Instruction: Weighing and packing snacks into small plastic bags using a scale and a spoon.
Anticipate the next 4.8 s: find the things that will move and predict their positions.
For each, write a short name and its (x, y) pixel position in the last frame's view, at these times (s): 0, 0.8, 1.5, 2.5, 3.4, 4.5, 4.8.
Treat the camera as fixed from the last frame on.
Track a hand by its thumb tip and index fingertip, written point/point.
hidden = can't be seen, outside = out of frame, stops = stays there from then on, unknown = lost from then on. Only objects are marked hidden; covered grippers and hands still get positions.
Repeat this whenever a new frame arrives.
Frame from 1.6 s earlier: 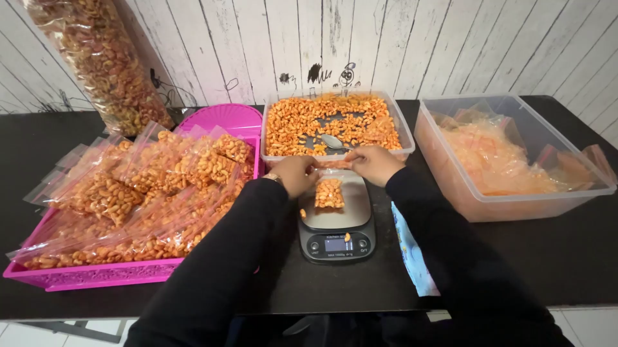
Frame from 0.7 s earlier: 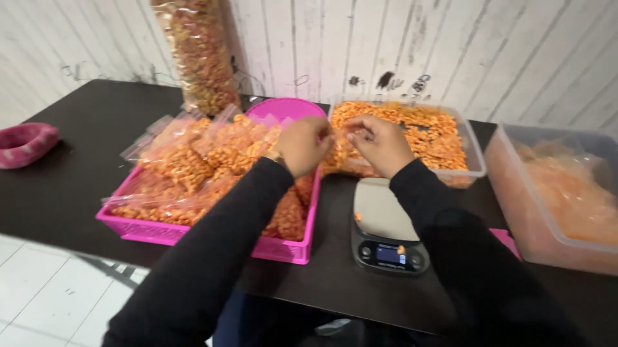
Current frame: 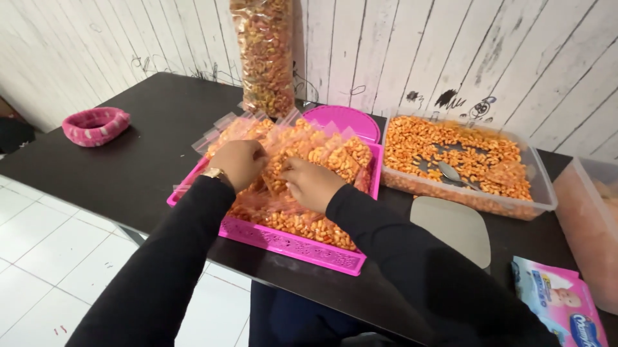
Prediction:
small clear zip bag: hidden hidden hidden outside (571, 171) (446, 157) (457, 154)
left hand: (263, 160)/(261, 158) (261, 137)/(255, 131) (490, 178)/(501, 160) outside (587, 182)/(595, 148) (440, 178)/(449, 142) (439, 146)/(440, 133)
right hand: (288, 185)/(281, 179) (279, 188)/(278, 175) (578, 182)/(570, 172) outside (588, 187)/(592, 184) (459, 164)/(457, 154) (461, 167)/(472, 146)

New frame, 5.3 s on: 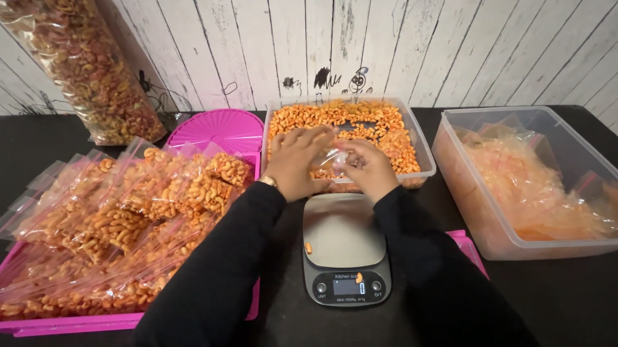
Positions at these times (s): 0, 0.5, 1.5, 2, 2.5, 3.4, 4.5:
small clear zip bag: (331, 161) (326, 162) (306, 142) (305, 142) (296, 139) (303, 147) (278, 126)
metal spoon: hidden hidden (357, 153) (335, 165) (338, 159) (338, 135) (332, 161)
left hand: (334, 187)/(338, 132) (332, 173)/(330, 146) (323, 158)/(303, 120) (325, 157)/(302, 120) (316, 148)/(288, 119) (322, 157)/(299, 141) (293, 125)/(272, 116)
right hand: (339, 166)/(337, 144) (339, 162)/(337, 155) (384, 149)/(384, 142) (349, 156)/(345, 157) (363, 150)/(358, 149) (350, 135)/(353, 131) (348, 155)/(346, 154)

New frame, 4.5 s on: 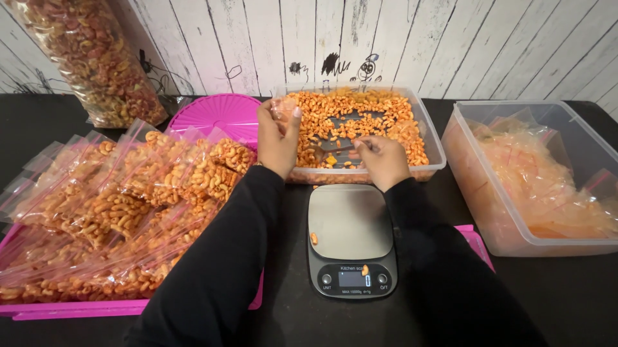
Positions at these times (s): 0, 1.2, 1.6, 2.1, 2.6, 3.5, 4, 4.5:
small clear zip bag: (284, 112) (300, 126) (306, 134) (306, 134) (285, 117) (289, 118) (298, 129) (310, 135)
metal spoon: (338, 150) (355, 126) (351, 121) (341, 119) (366, 145) (339, 152) (357, 129) (347, 124)
left hand: (300, 112)/(278, 102) (320, 131)/(292, 111) (325, 146)/(302, 126) (325, 144)/(300, 125) (299, 114)/(279, 102) (310, 120)/(278, 101) (319, 135)/(289, 113) (326, 146)/(300, 121)
right hand: (355, 145)/(352, 143) (388, 126)/(385, 122) (379, 121)/(378, 117) (365, 126)/(362, 123) (391, 126)/(392, 128) (363, 143)/(358, 140) (393, 122)/(389, 123) (374, 123)/(375, 120)

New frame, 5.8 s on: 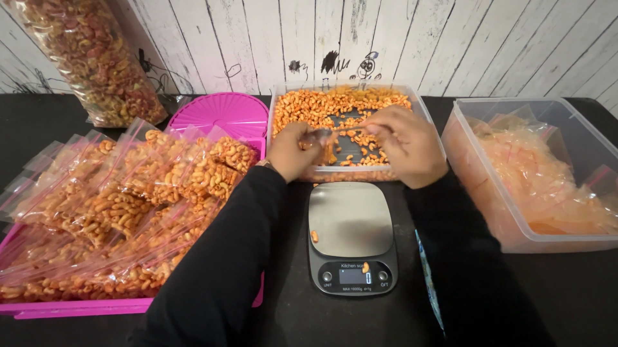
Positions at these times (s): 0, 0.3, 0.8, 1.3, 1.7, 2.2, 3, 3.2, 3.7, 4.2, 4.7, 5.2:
small clear zip bag: (322, 147) (322, 150) (300, 130) (306, 148) (312, 138) (315, 145) (291, 123) (291, 122) (287, 118) (305, 135) (306, 132) (320, 150)
metal spoon: (348, 128) (347, 121) (346, 114) (357, 113) (363, 116) (358, 119) (357, 153) (348, 152) (359, 123) (336, 126) (347, 112) (345, 133)
left hand: (317, 147)/(313, 136) (330, 152)/(310, 123) (320, 138)/(308, 121) (315, 138)/(321, 120) (337, 147)/(312, 119) (325, 150)/(320, 129) (310, 131)/(290, 109) (308, 132)/(289, 110) (307, 122)/(279, 102) (326, 148)/(300, 124) (315, 145)/(305, 117) (327, 163)/(323, 122)
right hand: (369, 125)/(364, 128) (381, 115)/(374, 122) (391, 114)/(381, 119) (399, 104)/(393, 105) (410, 107)/(403, 108) (394, 106)/(391, 107) (381, 134)/(376, 138) (370, 137)/(366, 142) (399, 118)/(393, 117) (355, 129)/(351, 126) (379, 114)/(371, 113) (366, 125)/(366, 123)

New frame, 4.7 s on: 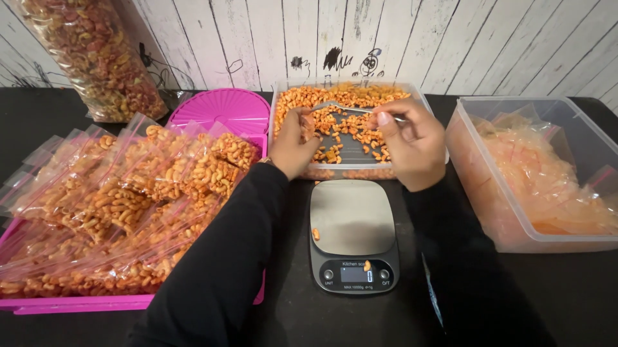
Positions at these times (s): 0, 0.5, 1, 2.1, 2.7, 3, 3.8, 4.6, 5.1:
small clear zip bag: (308, 129) (322, 147) (313, 138) (319, 141) (292, 121) (291, 120) (311, 136) (317, 141) (316, 145)
metal spoon: (351, 109) (348, 130) (359, 117) (358, 122) (360, 138) (343, 153) (356, 122) (349, 129) (347, 129)
left hand: (317, 142)/(307, 114) (329, 160)/(326, 120) (323, 143)/(332, 122) (332, 145)/(333, 124) (307, 135)/(287, 105) (313, 135)/(288, 107) (329, 153)/(306, 124) (324, 154)/(327, 122) (320, 157)/(318, 144)
right hand: (384, 112)/(375, 110) (370, 122)/(370, 120) (398, 106)/(395, 108) (395, 107)/(394, 108) (383, 125)/(377, 132) (370, 136)/(361, 140) (394, 112)/(384, 115) (373, 122)/(368, 122) (373, 124)/(367, 123)

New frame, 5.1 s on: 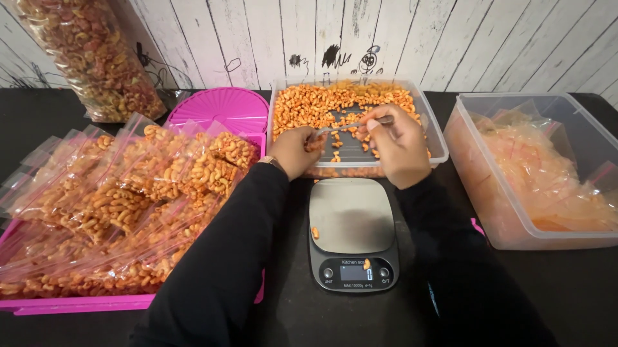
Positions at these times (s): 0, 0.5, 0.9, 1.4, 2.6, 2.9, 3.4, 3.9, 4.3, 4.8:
small clear zip bag: (315, 143) (312, 141) (314, 135) (319, 134) (336, 150) (340, 149) (351, 164) (346, 205) (342, 210) (344, 210)
metal spoon: (346, 126) (367, 117) (364, 119) (364, 142) (348, 140) stops
left hand: (319, 154)/(316, 141) (316, 147)/(313, 133) (320, 142)/(310, 122) (314, 125)/(318, 120) (336, 149)/(335, 139) (335, 140)/(336, 136) (340, 144)/(338, 138) (329, 178)/(330, 177) (319, 189)/(321, 181) (310, 185)/(312, 175)
right hand: (372, 121)/(365, 120) (389, 116)/(380, 118) (396, 107)/(390, 110) (391, 143)/(396, 142) (349, 145)/(348, 141) (351, 140)/(348, 138) (368, 147)/(365, 140) (365, 184)/(360, 178) (363, 189)/(357, 182) (389, 173)/(380, 162)

